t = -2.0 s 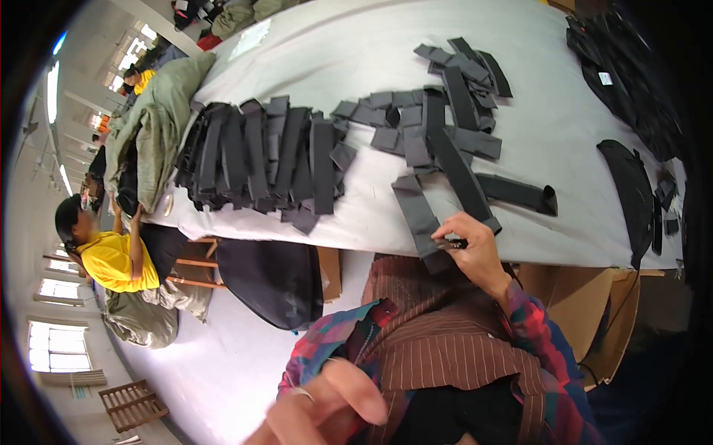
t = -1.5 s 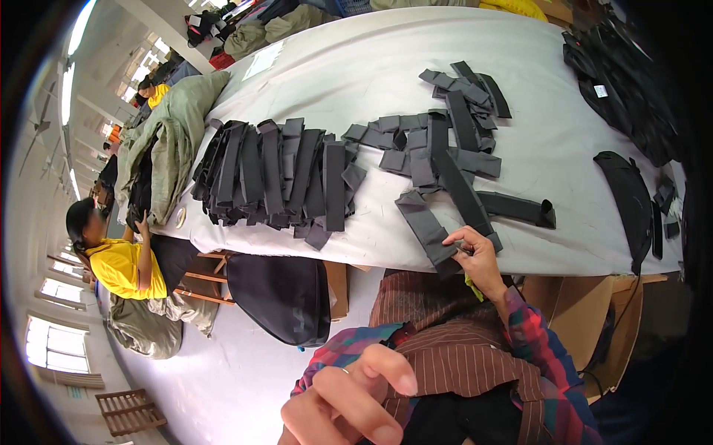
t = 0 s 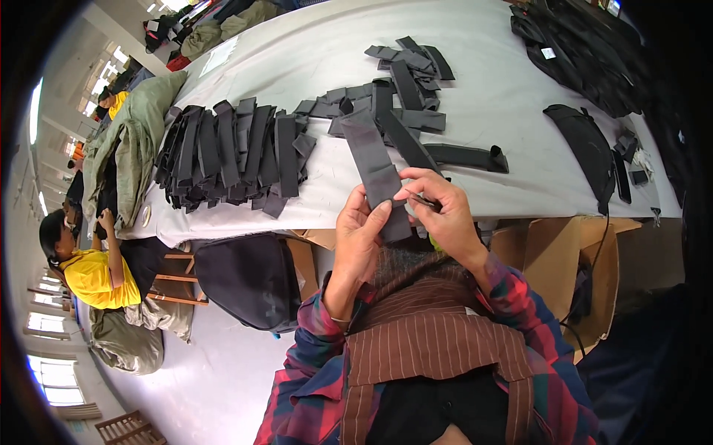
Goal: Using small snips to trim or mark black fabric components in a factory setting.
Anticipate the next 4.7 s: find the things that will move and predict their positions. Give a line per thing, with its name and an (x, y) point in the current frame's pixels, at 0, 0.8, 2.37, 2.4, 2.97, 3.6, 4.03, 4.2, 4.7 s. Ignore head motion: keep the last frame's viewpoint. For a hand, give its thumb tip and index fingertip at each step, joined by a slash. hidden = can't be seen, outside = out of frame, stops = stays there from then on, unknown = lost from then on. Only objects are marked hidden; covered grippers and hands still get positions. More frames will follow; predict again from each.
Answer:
small thread snips with green ribbon: (426, 201) (434, 195) (410, 214) (410, 214) (422, 195) (415, 216) (426, 180) stops
black fabric strap: (375, 172) (381, 190) (381, 191) (381, 191) (388, 177) (389, 169) (391, 174) stops
left hand: (386, 201)/(383, 181) (392, 224)/(387, 205) (395, 222)/(381, 216) (397, 222)/(383, 215) (403, 211)/(392, 203) (390, 190)/(394, 182) (395, 197)/(395, 188) stops
right hand: (409, 207)/(402, 195) (410, 205)/(408, 187) (412, 215)/(411, 208) (410, 216)/(409, 209) (415, 200)/(414, 193) (419, 213)/(410, 205) (426, 185)/(426, 172) stops

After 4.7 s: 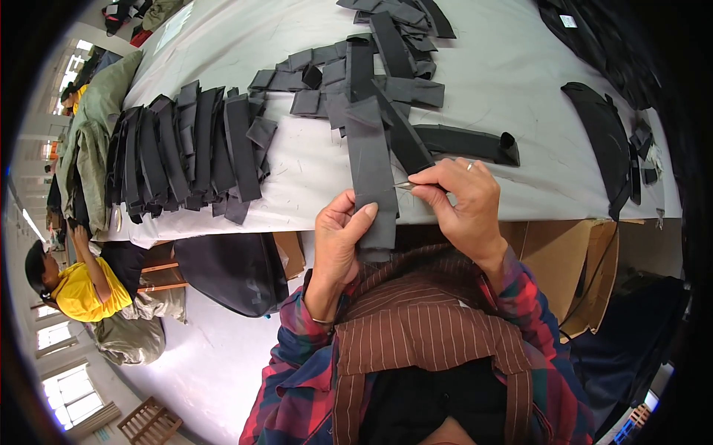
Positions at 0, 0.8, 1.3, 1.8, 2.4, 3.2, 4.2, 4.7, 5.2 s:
small thread snips with green ribbon: (417, 185) (421, 165) (434, 167) (415, 189) (412, 184) (436, 208) (425, 212) hidden hidden
black fabric strap: (372, 178) (382, 175) (381, 182) (378, 179) (378, 195) (390, 192) (393, 194) (389, 195) (387, 193)
left hand: (374, 205)/(377, 194) (388, 213)/(384, 201) (393, 228)/(393, 213) (381, 229)/(378, 215) (381, 190)/(365, 167) (396, 191)/(390, 166) (395, 198)/(390, 171) stops
right hand: (417, 189)/(420, 178) (404, 170)/(409, 146) (415, 173)/(403, 156) (388, 190)/(396, 142) (395, 204)/(384, 160) (437, 214)/(438, 202) (434, 217)/(434, 211) (418, 222)/(421, 218) unknown

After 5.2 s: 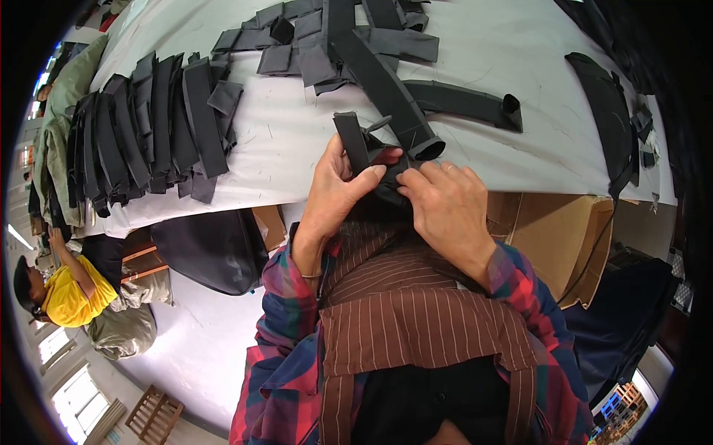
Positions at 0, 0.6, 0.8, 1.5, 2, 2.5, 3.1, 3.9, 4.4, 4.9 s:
small thread snips with green ribbon: hidden hidden hidden (423, 150) (419, 140) (426, 146) (426, 124) (422, 113) (420, 108) (390, 161)
black fabric strap: (372, 158) (372, 157) (368, 156) (267, 194) (89, 148) hidden hidden hidden hidden hidden
black fabric strap: (387, 93) (387, 93) (387, 93) (387, 93) (376, 86) (374, 84) (364, 125) (383, 147) (395, 149) (357, 132)

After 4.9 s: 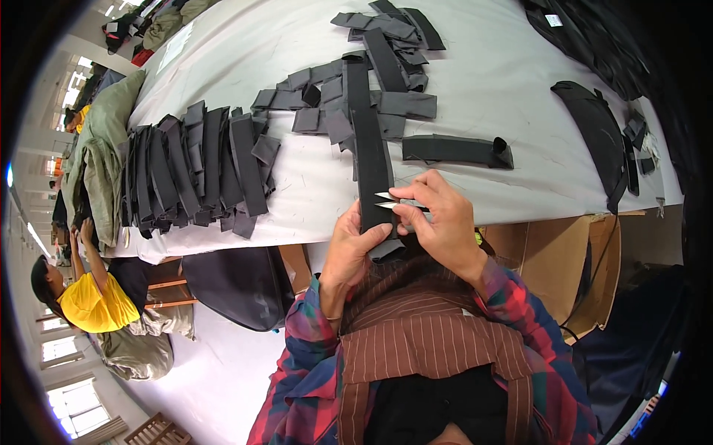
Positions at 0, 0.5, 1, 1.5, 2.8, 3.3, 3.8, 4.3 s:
small thread snips with green ribbon: (401, 202) (400, 194) (410, 200) (429, 201) (466, 173) (426, 201) (418, 214) (422, 213)
black fabric strap: (374, 180) (386, 203) (367, 191) (363, 189) (405, 215) (379, 212) (382, 217) (386, 218)
left hand: (390, 227)/(389, 199) (401, 269)/(408, 216) (386, 240)/(384, 206) (387, 241)/(388, 205) (391, 245)/(385, 231) (372, 221)/(373, 206) (372, 225)/(375, 212) (375, 229)/(377, 224)
right hand: (402, 209)/(399, 193) (409, 193)/(404, 185) (407, 205)/(405, 190) (417, 202)/(420, 189) (437, 180)/(449, 199) (416, 211)/(416, 184) (423, 224)/(417, 204) (420, 221)/(422, 207)

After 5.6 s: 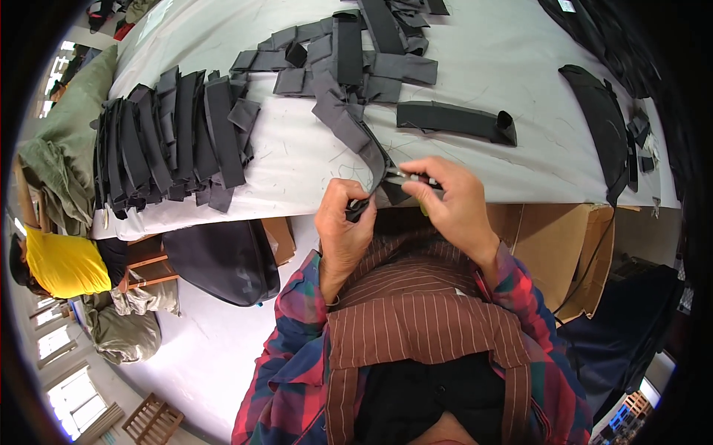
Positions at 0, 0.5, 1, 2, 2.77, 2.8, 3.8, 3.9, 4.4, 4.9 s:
small thread snips with green ribbon: (412, 177) (398, 187) (410, 195) (424, 198) (401, 193) (400, 193) (427, 197) (432, 185) (425, 241) (446, 207)
black fabric strap: (363, 150) (366, 148) (404, 154) (399, 155) (408, 154) (407, 154) (392, 153) (386, 153) (383, 167) (390, 170)
left hand: (370, 199)/(362, 197) (377, 202)/(368, 200) (387, 215)/(383, 211) (407, 212)/(400, 218) (403, 214)/(401, 218) (403, 214)/(401, 218) (390, 197)/(391, 194) (390, 195)/(393, 197) (370, 177)/(389, 175) (403, 220)/(392, 164)
right hand: (408, 186)/(408, 170) (402, 191)/(404, 179) (415, 201)/(416, 189) (430, 201)/(433, 196) (409, 198)/(411, 193) (409, 198)/(411, 193) (418, 202)/(409, 195) (410, 192)/(412, 189) (426, 235)/(409, 230) (430, 212)/(432, 196)

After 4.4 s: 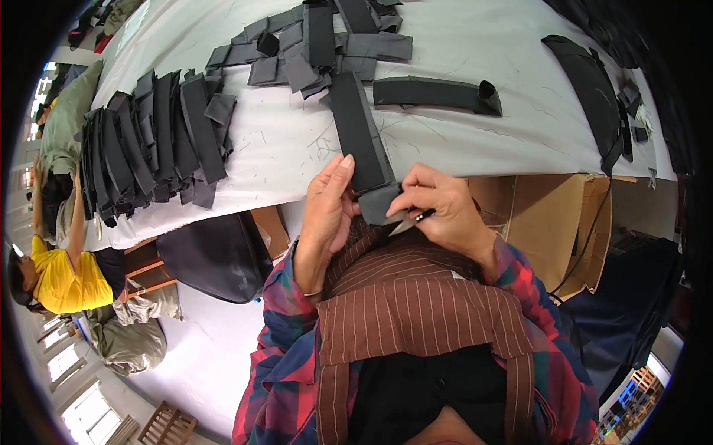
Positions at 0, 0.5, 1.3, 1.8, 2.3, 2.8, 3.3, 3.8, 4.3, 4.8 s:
small thread snips with green ribbon: (412, 220) (431, 183) (436, 168) (432, 171) (447, 170) (454, 171) (427, 181) (446, 178) (435, 156) (401, 151)
black fabric strap: (362, 147) (369, 149) (377, 140) (373, 133) (374, 135) (373, 135) (370, 136) (370, 138) (379, 214) (374, 210)
left hand: (349, 158)/(370, 155) (386, 199)/(371, 143) (398, 198)/(400, 171) (385, 175)/(391, 154) (383, 169)/(382, 150) (378, 170)/(379, 151) (376, 173)/(375, 152) (379, 172)/(376, 150) (379, 176)/(385, 142) (365, 162)/(380, 144)
right hand: (413, 213)/(394, 209) (415, 189)/(415, 172) (408, 167)/(408, 158) (403, 172)/(404, 162) (426, 173)/(425, 162) (439, 174)/(447, 154) (428, 184)/(426, 171) (433, 189)/(433, 175) (409, 167)/(402, 164) (409, 161)/(404, 139)

